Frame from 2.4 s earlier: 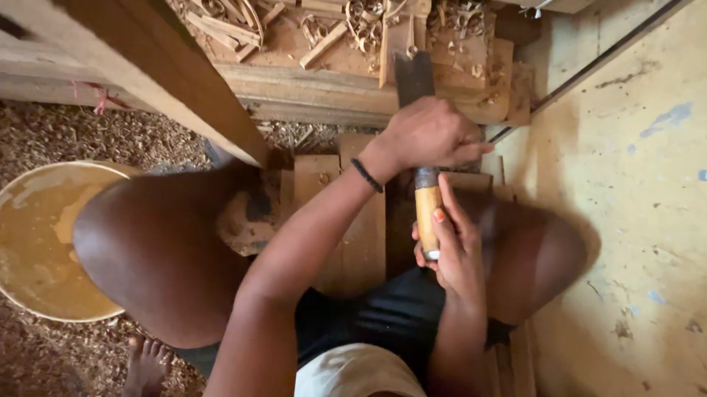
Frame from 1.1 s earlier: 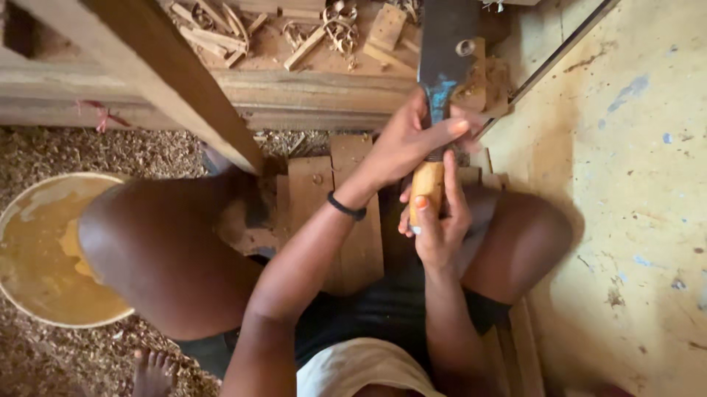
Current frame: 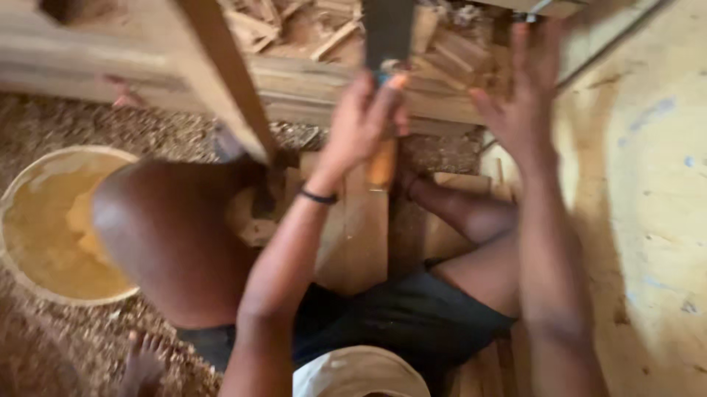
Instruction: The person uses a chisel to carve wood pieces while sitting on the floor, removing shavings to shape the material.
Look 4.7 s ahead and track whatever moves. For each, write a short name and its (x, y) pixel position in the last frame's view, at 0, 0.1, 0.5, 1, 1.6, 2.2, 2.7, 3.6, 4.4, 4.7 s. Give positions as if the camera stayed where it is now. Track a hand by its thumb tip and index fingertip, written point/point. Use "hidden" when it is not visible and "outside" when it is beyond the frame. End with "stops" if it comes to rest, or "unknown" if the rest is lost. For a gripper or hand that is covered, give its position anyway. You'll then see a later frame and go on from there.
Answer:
wide chisel with wooden handle: (386, 83) (364, 75) (337, 64) (371, 77) (379, 86) (466, 133) (493, 159) (487, 153) (440, 151) (437, 152)
flat wooden support block with raised edge: (455, 60) (455, 60) (405, 41) (409, 66) (419, 49) (408, 53) stops
thin wood strip: (414, 34) (414, 34) (414, 34) (414, 34) (414, 34) (414, 34) (414, 34) (328, 183) (376, 99) (399, 59)
left hand: (399, 80)/(394, 92) (378, 73)/(373, 84) (351, 63)/(351, 73) (381, 85)/(376, 74) (387, 94)/(378, 78) (468, 139)/(462, 150) (455, 161)/(450, 138) (319, 185)/(313, 189) (406, 57)/(386, 59) (409, 53)/(381, 54)
right hand: (469, 95)/(526, 34) (443, 88)/(478, 34) (398, 61)/(424, 16) (416, 67)/(451, 34) (415, 47)/(452, 11) (422, 207)/(416, 199) (429, 200)/(442, 192) (436, 196)/(442, 190) (414, 201)/(420, 204) (410, 205)/(416, 205)

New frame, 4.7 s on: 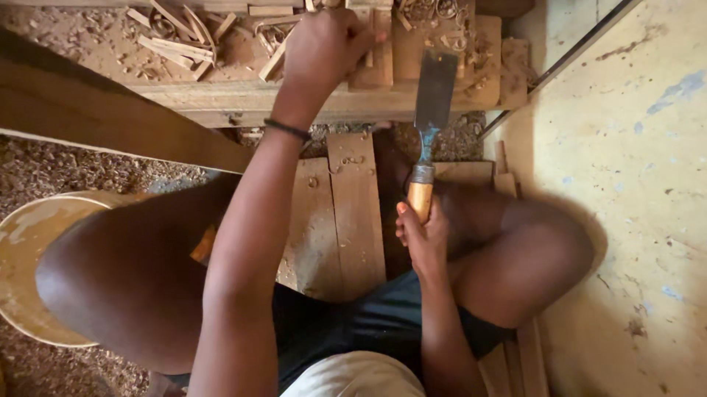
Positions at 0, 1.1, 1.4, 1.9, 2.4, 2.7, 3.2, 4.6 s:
wide chisel with wooden handle: (426, 143) (426, 173) (410, 169) (416, 170) (408, 155) (409, 149) (408, 107) (436, 157)
thin wood strip: (370, 46) (372, 32) stops
left hand: (379, 39)/(349, 43) (491, 186)/(456, 176) (472, 177)/(436, 169) (480, 177)/(449, 169) (478, 144)/(441, 141) (476, 136)/(443, 134) (470, 91)/(447, 86) (502, 172)/(491, 135)
right hand: (401, 205)/(409, 203) (450, 238)/(452, 193) (440, 236)/(436, 196) (451, 240)/(444, 198) (430, 220)/(432, 180) (427, 208)/(433, 168) (431, 164)/(431, 128) (474, 224)/(463, 182)

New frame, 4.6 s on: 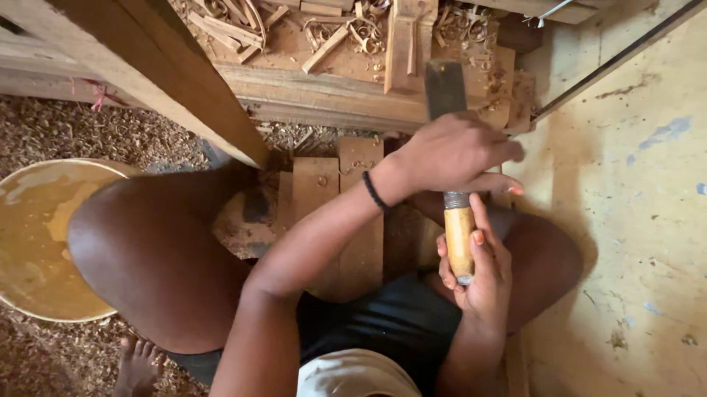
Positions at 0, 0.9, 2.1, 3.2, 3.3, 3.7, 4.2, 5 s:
wide chisel with wooden handle: (453, 168) (427, 164) (482, 176) (453, 181) (442, 184) (436, 181) (430, 175) (421, 134)
left hand: (516, 185)/(508, 152) (489, 155)/(455, 150) (407, 80)/(399, 50) (473, 159)/(468, 98) (499, 195)/(503, 139) (500, 194)/(476, 175) (495, 175)/(459, 169) (494, 135)/(461, 126)
right hand: (483, 232)/(471, 195) (445, 221)/(442, 186) (487, 236)/(487, 206) (474, 250)/(468, 214) (467, 251)/(459, 215) (465, 248)/(456, 212) (457, 242)/(448, 206) (431, 191)/(430, 161)

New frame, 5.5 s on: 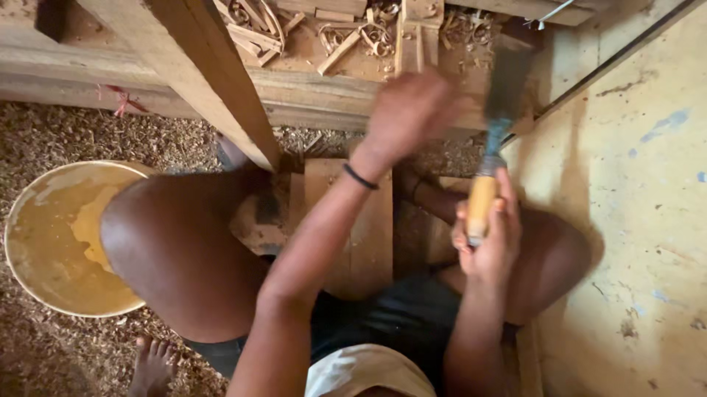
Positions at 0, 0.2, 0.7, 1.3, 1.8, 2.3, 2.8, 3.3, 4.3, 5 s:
wide chisel with wooden handle: (495, 138) (528, 176) (473, 190) (477, 194) (470, 193) (464, 195) (466, 196) (463, 199) (459, 198) (454, 195)
thin wood strip: (420, 50) (420, 50) (362, 29) hidden hidden hidden hidden hidden hidden hidden
left hand: (471, 105)/(451, 80) (433, 77)/(390, 44) (367, 25)/(353, 28) (267, 1)/outside (286, 36)/(271, 9) (288, 8)/outside (373, 43)/(372, 31) (410, 77)/(421, 66) (267, 15)/outside (273, 24)/(276, 4)
right hand: (504, 201)/(500, 168) (522, 227)/(527, 200) (468, 242)/(473, 218) (471, 246)/(475, 223) (468, 245)/(473, 220) (459, 246)/(465, 222) (460, 247)/(467, 221) (453, 250)/(462, 226) (452, 248)/(460, 225) (447, 247)/(454, 223)

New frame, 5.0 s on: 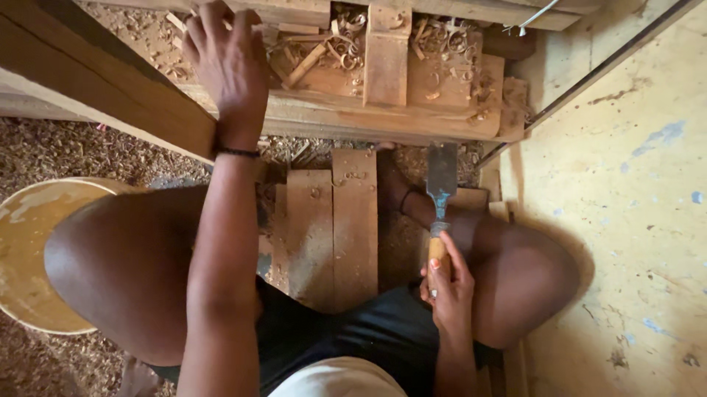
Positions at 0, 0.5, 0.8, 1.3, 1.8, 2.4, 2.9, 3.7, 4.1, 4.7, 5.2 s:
wide chisel with wooden handle: (441, 207) (443, 205) (445, 208) (444, 213) (438, 214) (458, 213) (418, 188) (413, 177) (413, 177) (414, 173) (409, 169)
short wood strip: hidden hidden (281, 12) (363, 84) (371, 70) (381, 52) stops
left hand: (248, 35)/(249, 15) (252, 9)/outside (301, 8)/(302, 4) (374, 79)/(364, 81) (385, 48)/(368, 48) (377, 68)/(362, 36) (480, 198)/(451, 186) (470, 184)/(436, 174) (469, 185)/(436, 176) (473, 170)/(440, 167) (472, 163)/(437, 159)
right hand: (432, 261)/(442, 236) (436, 259)/(445, 235) (441, 261)/(448, 236) (440, 265)/(445, 240) (435, 267)/(440, 243) (456, 276)/(461, 246) (444, 254)/(433, 221) (444, 245)/(431, 211) (445, 245)/(432, 213) (441, 244)/(430, 212) (424, 234)/(414, 204)

